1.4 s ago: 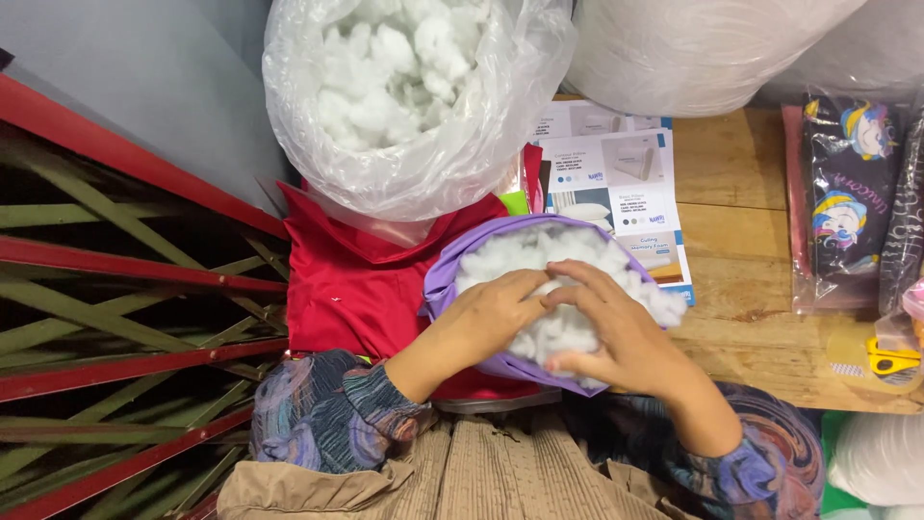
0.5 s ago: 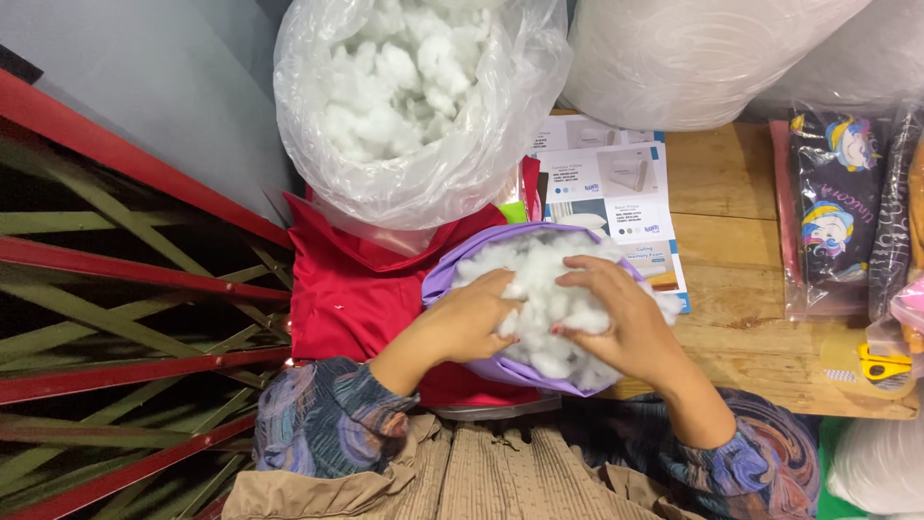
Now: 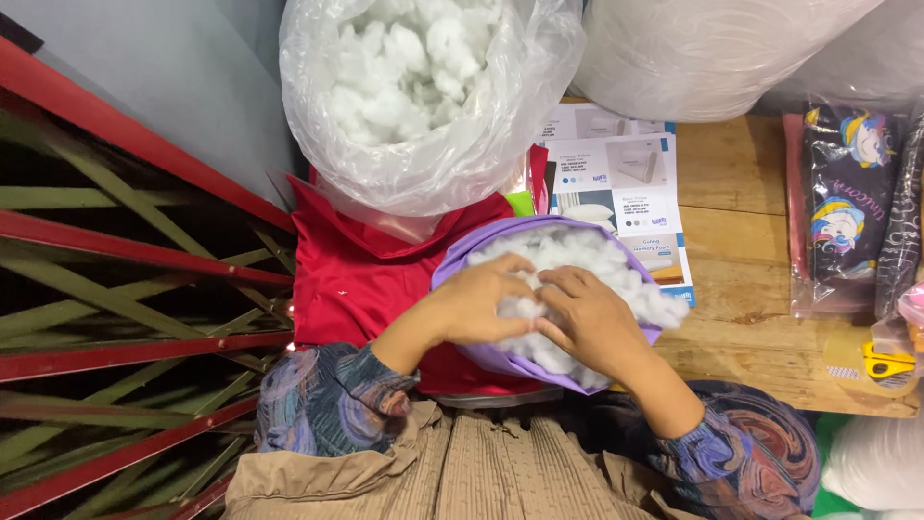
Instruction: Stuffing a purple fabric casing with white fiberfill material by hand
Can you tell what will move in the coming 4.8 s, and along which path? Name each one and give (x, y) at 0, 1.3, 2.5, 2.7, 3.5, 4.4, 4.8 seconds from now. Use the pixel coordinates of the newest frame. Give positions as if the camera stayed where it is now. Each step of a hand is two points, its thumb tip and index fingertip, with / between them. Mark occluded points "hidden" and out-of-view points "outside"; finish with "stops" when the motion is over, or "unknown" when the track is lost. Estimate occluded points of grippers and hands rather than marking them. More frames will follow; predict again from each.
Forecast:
left hand: (530, 331)/(531, 306) (519, 293)/(526, 251) (521, 309)/(519, 288) (518, 309)/(527, 277) (549, 294)/(542, 259) (539, 339)/(537, 283) (520, 342)/(548, 270)
right hand: (535, 323)/(542, 302) (515, 332)/(508, 284) (554, 329)/(543, 287) (557, 317)/(544, 280) (556, 328)/(546, 255) (560, 342)/(555, 285) (601, 308)/(587, 286)

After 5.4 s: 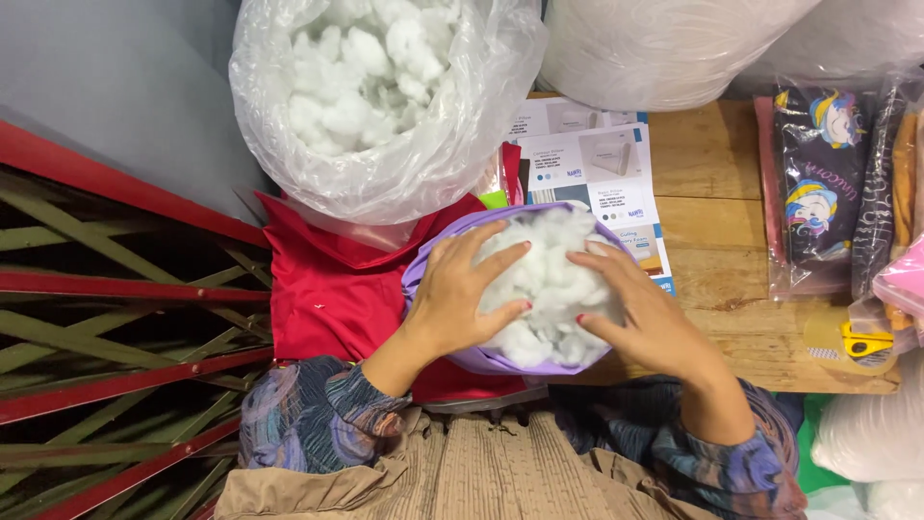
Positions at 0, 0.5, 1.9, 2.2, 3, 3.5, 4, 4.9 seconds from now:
left hand: (529, 304)/(531, 245) (503, 309)/(511, 268) (475, 323)/(498, 268) (478, 274)/(484, 272) (467, 269)/(494, 246) (488, 259)/(495, 249) (507, 296)/(507, 258) (516, 292)/(514, 257)
right hand: (580, 325)/(569, 257) (521, 319)/(521, 264) (526, 330)/(514, 277) (546, 306)/(538, 276) (492, 309)/(476, 285) (512, 322)/(497, 297) (518, 298)/(524, 253) (600, 328)/(594, 296)

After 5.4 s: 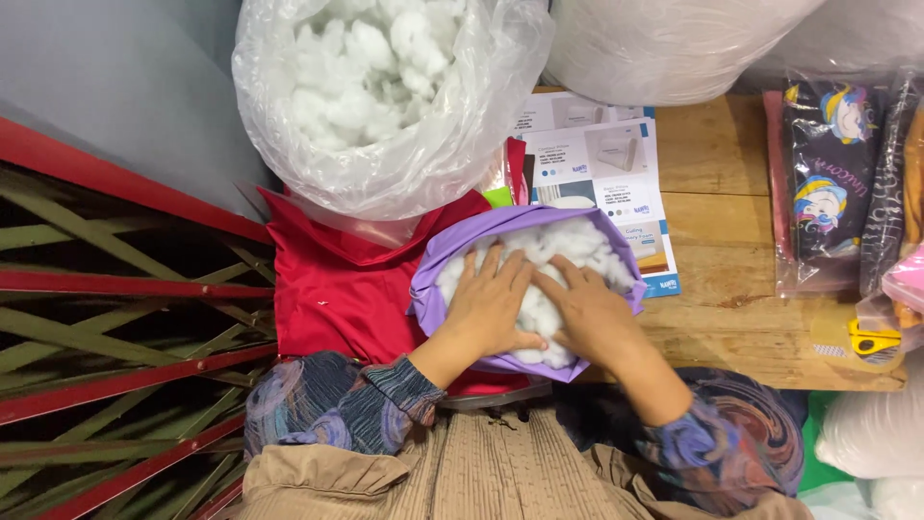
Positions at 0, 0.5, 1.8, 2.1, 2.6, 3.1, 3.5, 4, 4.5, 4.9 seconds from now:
purple fabric casing: (527, 292) (534, 292) (535, 291) (535, 293) (532, 294) (534, 287) (543, 282) (538, 280) (545, 308) (545, 315)
clump of white fiberfill: (537, 290) (551, 292) (548, 295) (555, 298) (541, 295) (541, 291) (560, 282) (542, 276) (548, 302) (549, 306)
left hand: (540, 344)/(527, 265) (527, 322)/(526, 276) (541, 321)/(533, 264) (508, 307)/(519, 279) (489, 320)/(506, 274) (494, 285)/(494, 275) (541, 299)/(541, 259) (609, 311)/(635, 267) (608, 314)/(624, 280) (565, 319)/(559, 284)
right hand: (561, 336)/(535, 273) (603, 323)/(566, 267) (567, 303)/(562, 241) (597, 324)/(582, 277) (540, 328)/(528, 293) (553, 307)/(544, 275) (572, 311)/(559, 265) (638, 299)/(646, 258) (655, 315)/(660, 295) (579, 329)/(573, 294)

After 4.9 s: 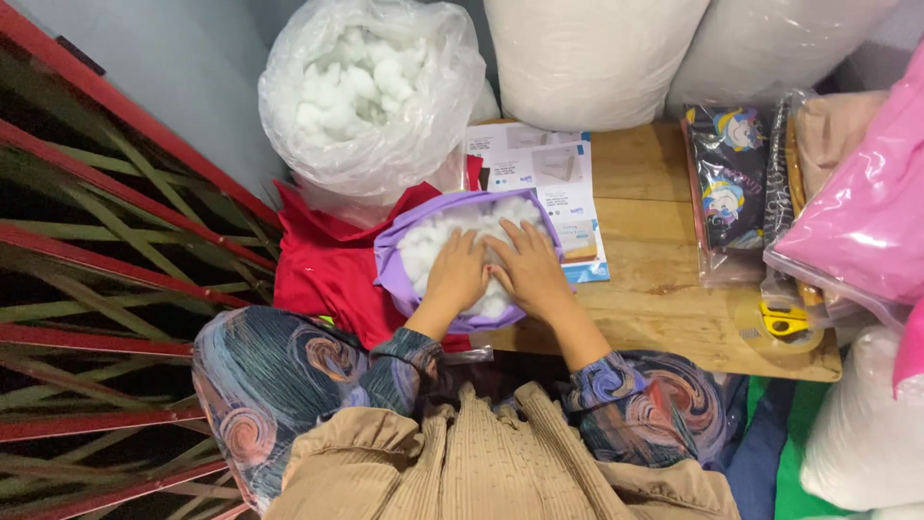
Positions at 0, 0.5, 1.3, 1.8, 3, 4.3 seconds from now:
purple fabric casing: (468, 260) (467, 267) (456, 259) (441, 239) (447, 240) (441, 249)
clump of white fiberfill: (471, 253) (478, 268) (477, 252) (458, 239) (453, 240) (444, 250)
left hand: (487, 267)/(483, 240) (477, 277)/(476, 252) (384, 239)/(387, 234) (432, 230)/(436, 226) (424, 247)/(429, 229) (433, 258)/(422, 211)
right hand: (492, 267)/(486, 238) (507, 285)/(499, 238) (409, 284)/(401, 269) (454, 251)/(450, 213) (445, 265)/(435, 218) (452, 245)/(457, 218)

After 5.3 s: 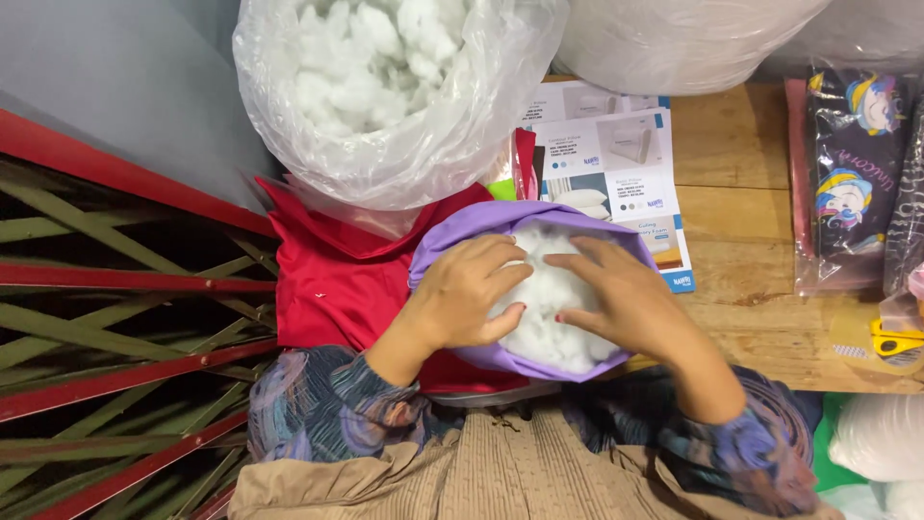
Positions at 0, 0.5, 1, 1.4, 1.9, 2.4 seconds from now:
clump of white fiberfill: (550, 296) (542, 296) (544, 288) (539, 285) (539, 280) (536, 274)
left hand: (525, 307)/(528, 272) (448, 229)/(446, 244) (451, 215)/(445, 198) (515, 343)/(514, 258) (498, 312)/(502, 274) (499, 291)/(498, 262)
right hand: (565, 319)/(550, 267) (620, 224)/(615, 216) (620, 221)/(624, 201) (537, 334)/(523, 264) (546, 289)/(542, 243) (543, 298)/(539, 265)

